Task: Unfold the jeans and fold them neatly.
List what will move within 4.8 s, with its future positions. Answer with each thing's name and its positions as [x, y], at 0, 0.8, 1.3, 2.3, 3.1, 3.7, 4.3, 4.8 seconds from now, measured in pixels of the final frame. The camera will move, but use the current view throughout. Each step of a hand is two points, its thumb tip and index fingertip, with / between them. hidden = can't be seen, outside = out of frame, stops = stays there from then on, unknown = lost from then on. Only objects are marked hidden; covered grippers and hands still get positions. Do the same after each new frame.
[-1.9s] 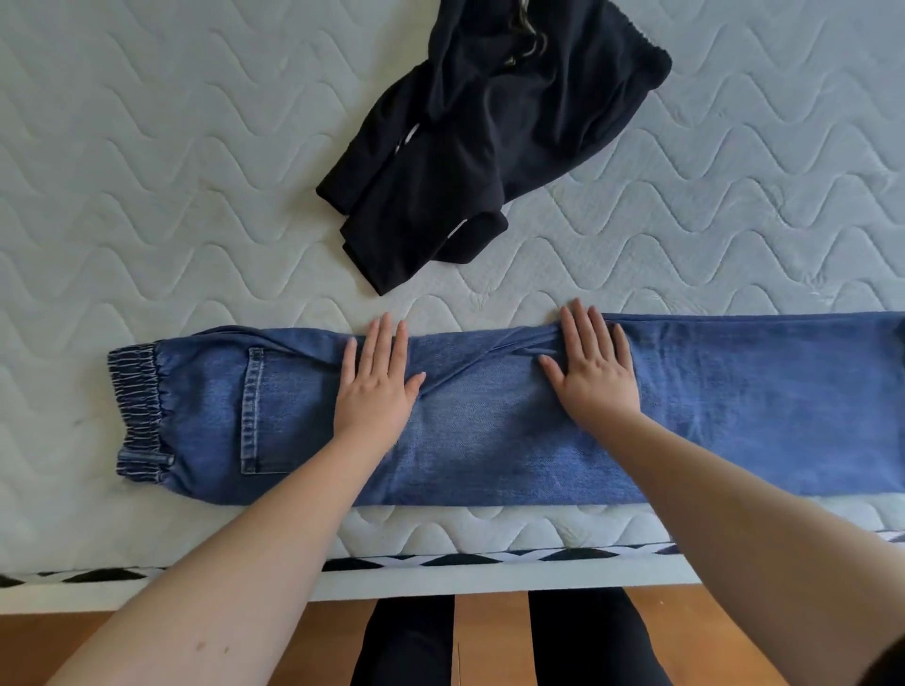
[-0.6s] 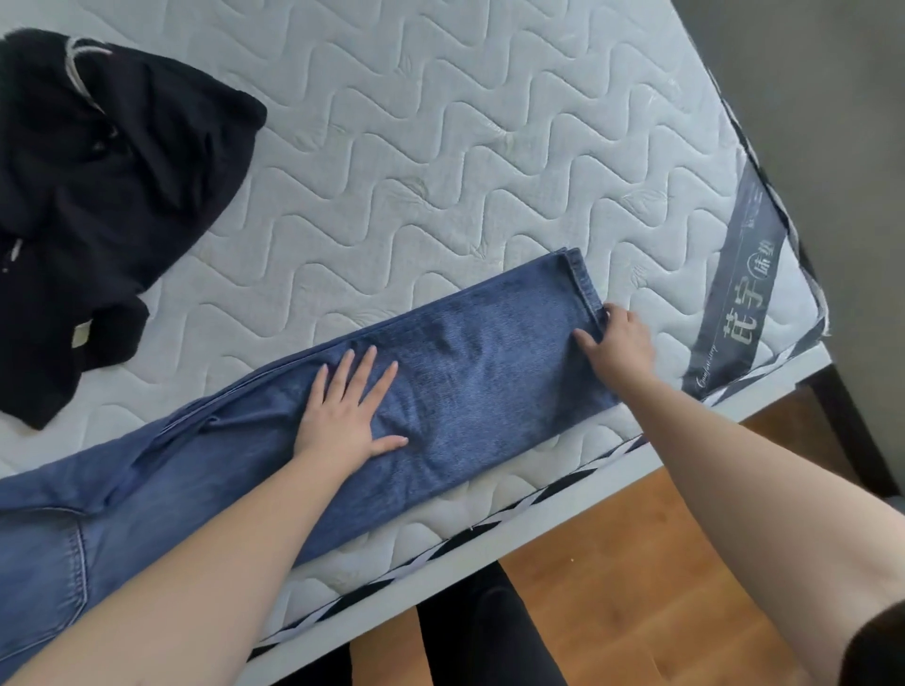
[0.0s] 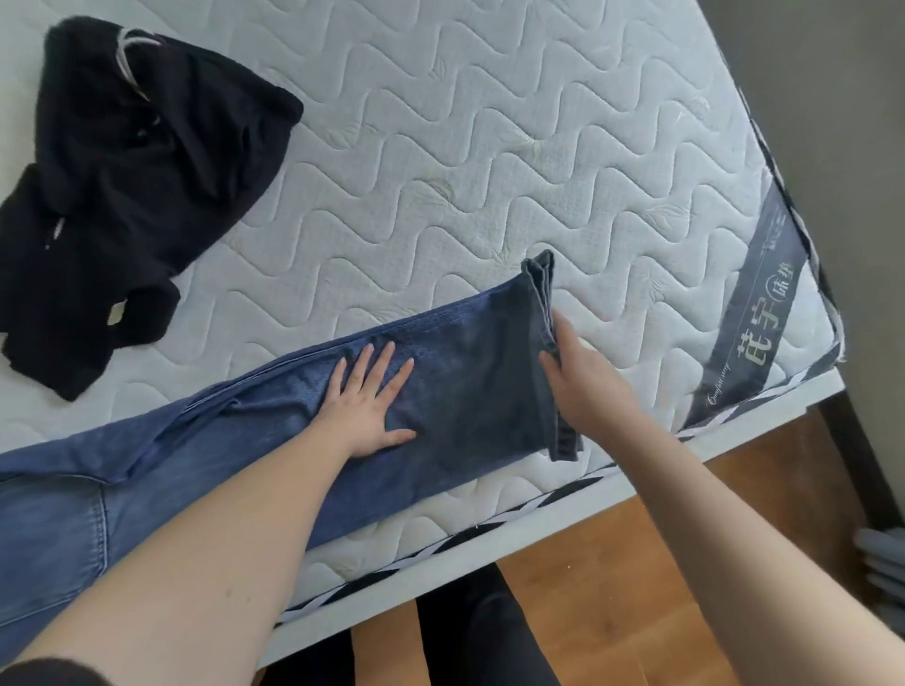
blue denim jeans: [233, 455] [205, 494] [187, 501] [184, 497] [141, 507] stops
left hand: [418, 429]/[406, 356] [162, 482]/[140, 436] [93, 474]/[126, 457] [173, 452]/[155, 461] [160, 457]/[151, 416] [184, 473]/[149, 422] [254, 526]/[238, 475] [193, 530]/[201, 486]
right hand: [544, 350]/[544, 307] [260, 449]/[248, 391] [179, 500]/[180, 443] [268, 567]/[248, 533] [259, 462]/[239, 422] [292, 419]/[294, 361] [351, 475]/[360, 424] [274, 458]/[272, 439]

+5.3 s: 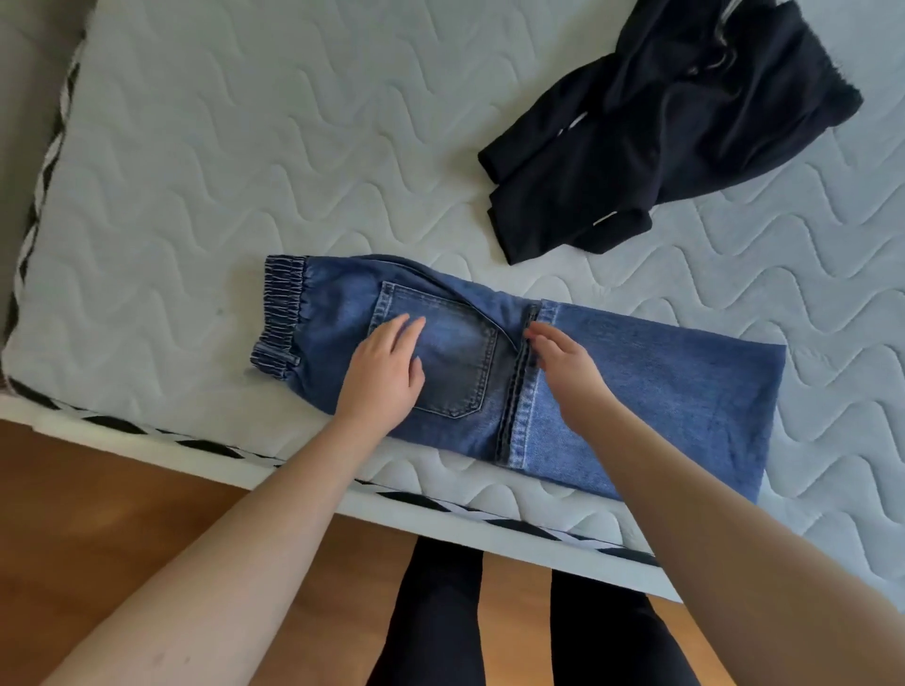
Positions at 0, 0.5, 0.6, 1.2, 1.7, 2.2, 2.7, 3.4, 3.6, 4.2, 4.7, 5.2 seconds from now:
blue denim jeans: [516, 379] [516, 379] [513, 382] [524, 389] [620, 424] [616, 404] [629, 412] [643, 409] [630, 409] [635, 410] stops
left hand: [413, 359]/[414, 321] [291, 307]/[258, 297] [294, 310]/[269, 316] [357, 377]/[342, 333] [585, 456]/[608, 342] [733, 435]/[719, 381] [627, 365]/[627, 300] [659, 358]/[621, 344] [651, 344]/[617, 335] [646, 350]/[636, 340] [650, 347]/[650, 321] [601, 427]/[608, 379]
right hand: [540, 336]/[524, 323] [542, 331]/[528, 325] [545, 330]/[529, 325] [553, 306]/[522, 328] [626, 357]/[598, 352] [801, 397]/[746, 392] [726, 404]/[746, 389] [743, 390]/[753, 376] [728, 382]/[752, 366] [687, 388]/[719, 350] [692, 395]/[722, 356] [674, 426]/[698, 387]

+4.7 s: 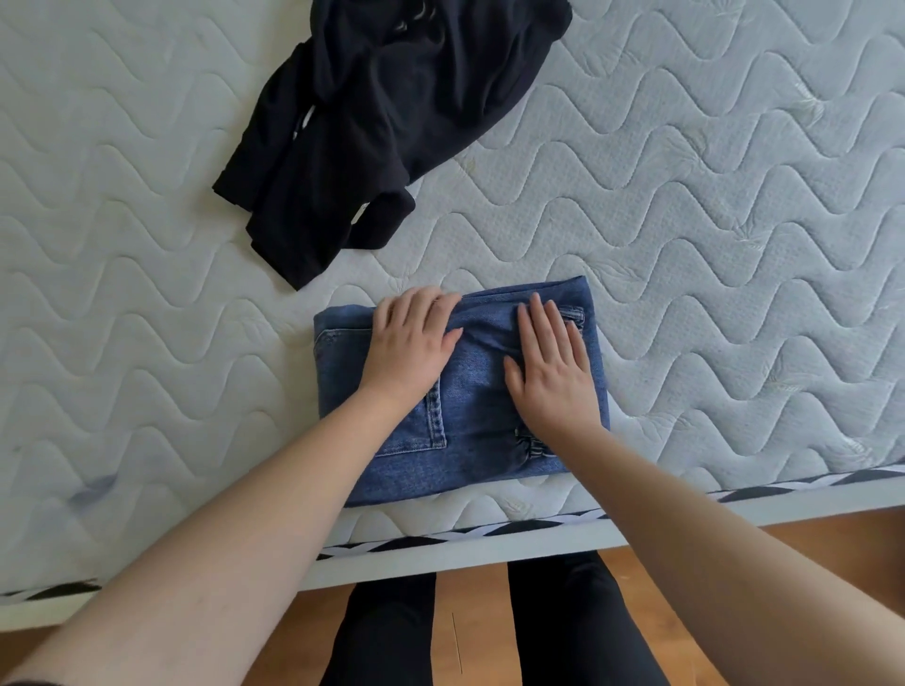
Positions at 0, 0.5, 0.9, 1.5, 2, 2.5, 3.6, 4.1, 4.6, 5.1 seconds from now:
blue denim jeans: [464, 392] [464, 392] [462, 390] [459, 391] [433, 478] outside hidden hidden hidden hidden
left hand: [453, 327]/[447, 299] [448, 417]/[439, 367] [331, 372]/[307, 358] [374, 383]/[326, 351] [299, 478]/[234, 391] unknown
right hand: [513, 357]/[529, 308] [509, 392]/[522, 344] [573, 341]/[594, 338] [511, 372]/[550, 331] [548, 418]/[600, 373] outside unknown

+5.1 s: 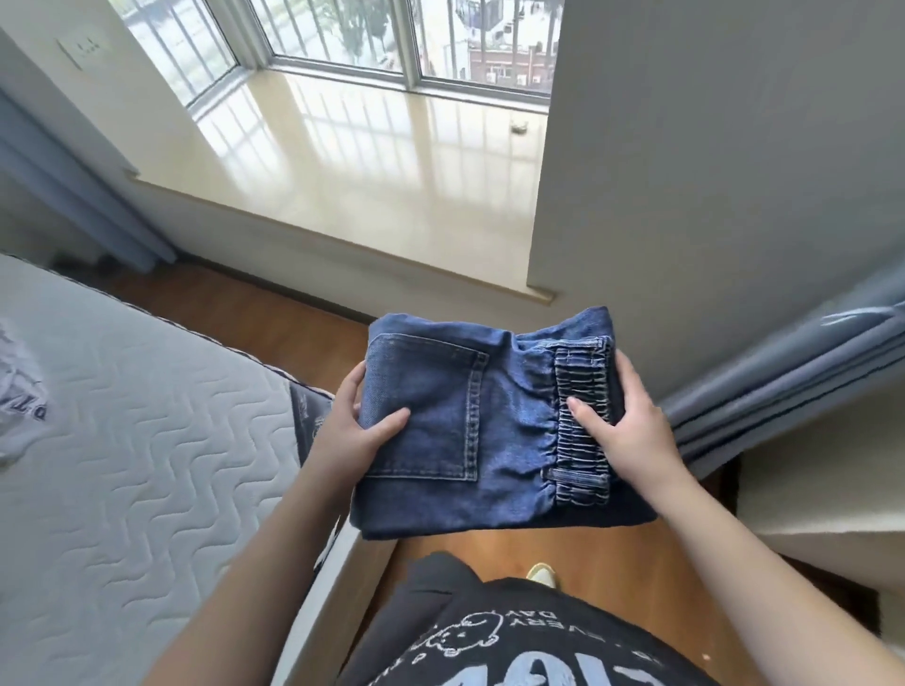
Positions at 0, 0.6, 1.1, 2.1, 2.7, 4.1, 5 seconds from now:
blue denim jeans: [495, 424] [385, 305] [360, 228] [177, 229] [78, 235] [85, 384] [129, 401]
left hand: [410, 411]/[378, 358] [313, 315]/[280, 287] [303, 245]/[267, 231] [122, 266]/[81, 260] [29, 270]/outside [32, 421]/[12, 433] [68, 441]/[66, 453]
right hand: [569, 401]/[601, 348] [436, 271]/[447, 220] [398, 196]/[398, 156] [201, 196]/[194, 173] [95, 206]/[88, 192] [113, 353]/[125, 350] [132, 361]/[145, 347]

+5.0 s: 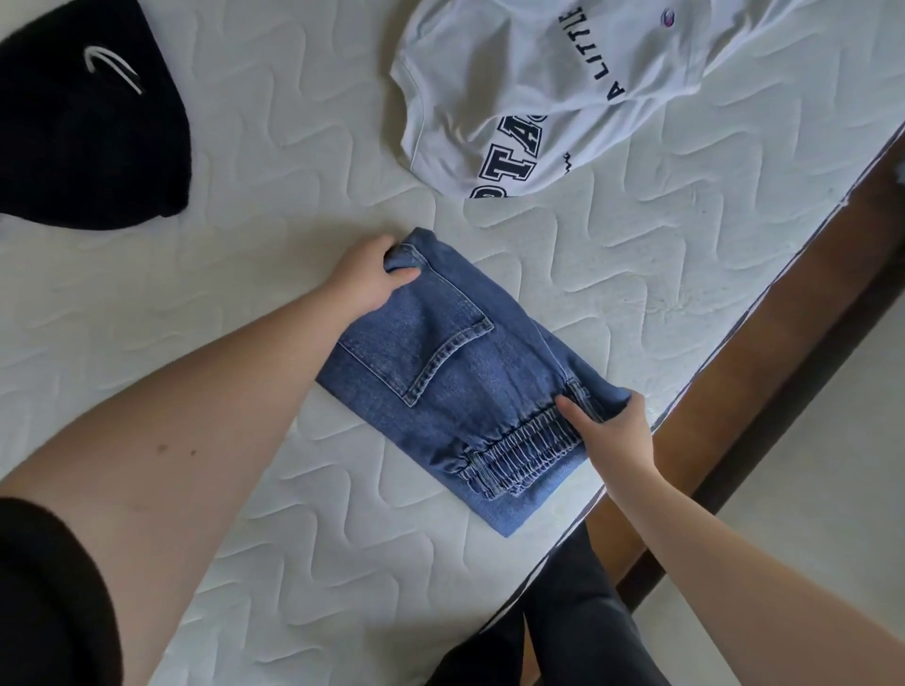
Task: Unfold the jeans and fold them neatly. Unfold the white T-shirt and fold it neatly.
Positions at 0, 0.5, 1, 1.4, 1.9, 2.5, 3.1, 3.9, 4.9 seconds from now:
left hand: [415, 271]/[398, 267] [428, 354]/[409, 308] [486, 426]/[454, 384] [514, 494]/[487, 437] [439, 553]/[423, 491] outside unknown
right hand: [556, 395]/[602, 392] [524, 364]/[534, 317] [496, 360]/[496, 313] [539, 448]/[537, 397] [551, 541]/[553, 475] outside outside outside outside

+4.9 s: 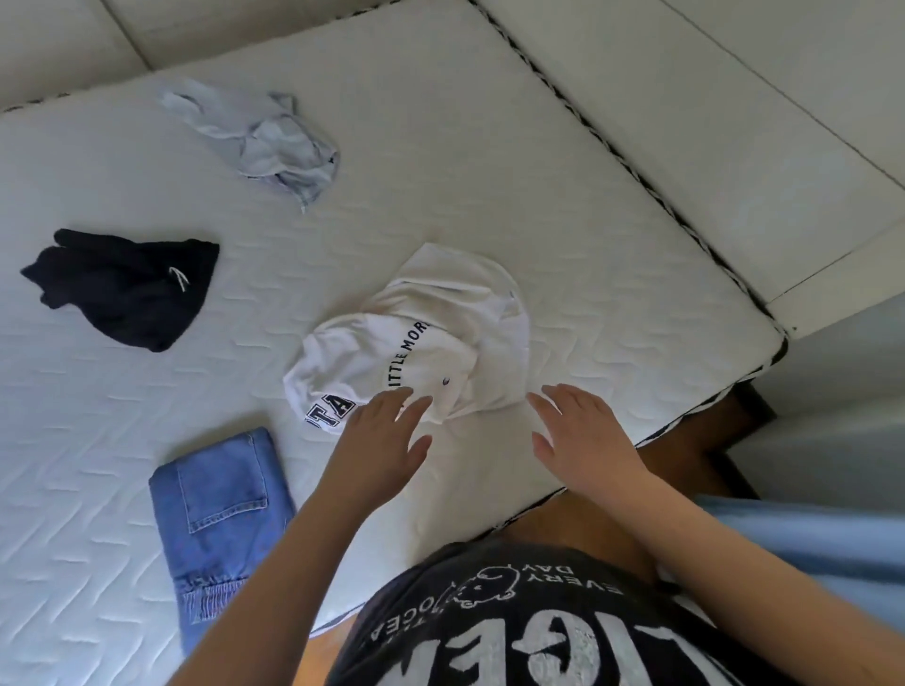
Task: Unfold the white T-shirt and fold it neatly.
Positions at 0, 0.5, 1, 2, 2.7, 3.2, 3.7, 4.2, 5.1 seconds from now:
white printed T-shirt: [417, 342] [417, 342] [417, 342] [414, 334] [414, 324] [408, 311] [374, 330] [372, 299] [360, 334]
left hand: [425, 438]/[424, 399] [494, 392]/[489, 361] [503, 378]/[495, 349] [485, 366]/[473, 346] [474, 330]/[472, 322] [422, 208]/[415, 231] [292, 160]/[293, 223] [248, 84]/[291, 106] [177, 145]/[219, 167]
right hand: [533, 426]/[530, 384] [549, 381]/[542, 353] [535, 369]/[528, 352] [492, 331]/[491, 331] [536, 332]/[524, 324] [478, 340]/[465, 302] [488, 397]/[480, 377] [500, 373]/[524, 354] [520, 315]/[517, 324]

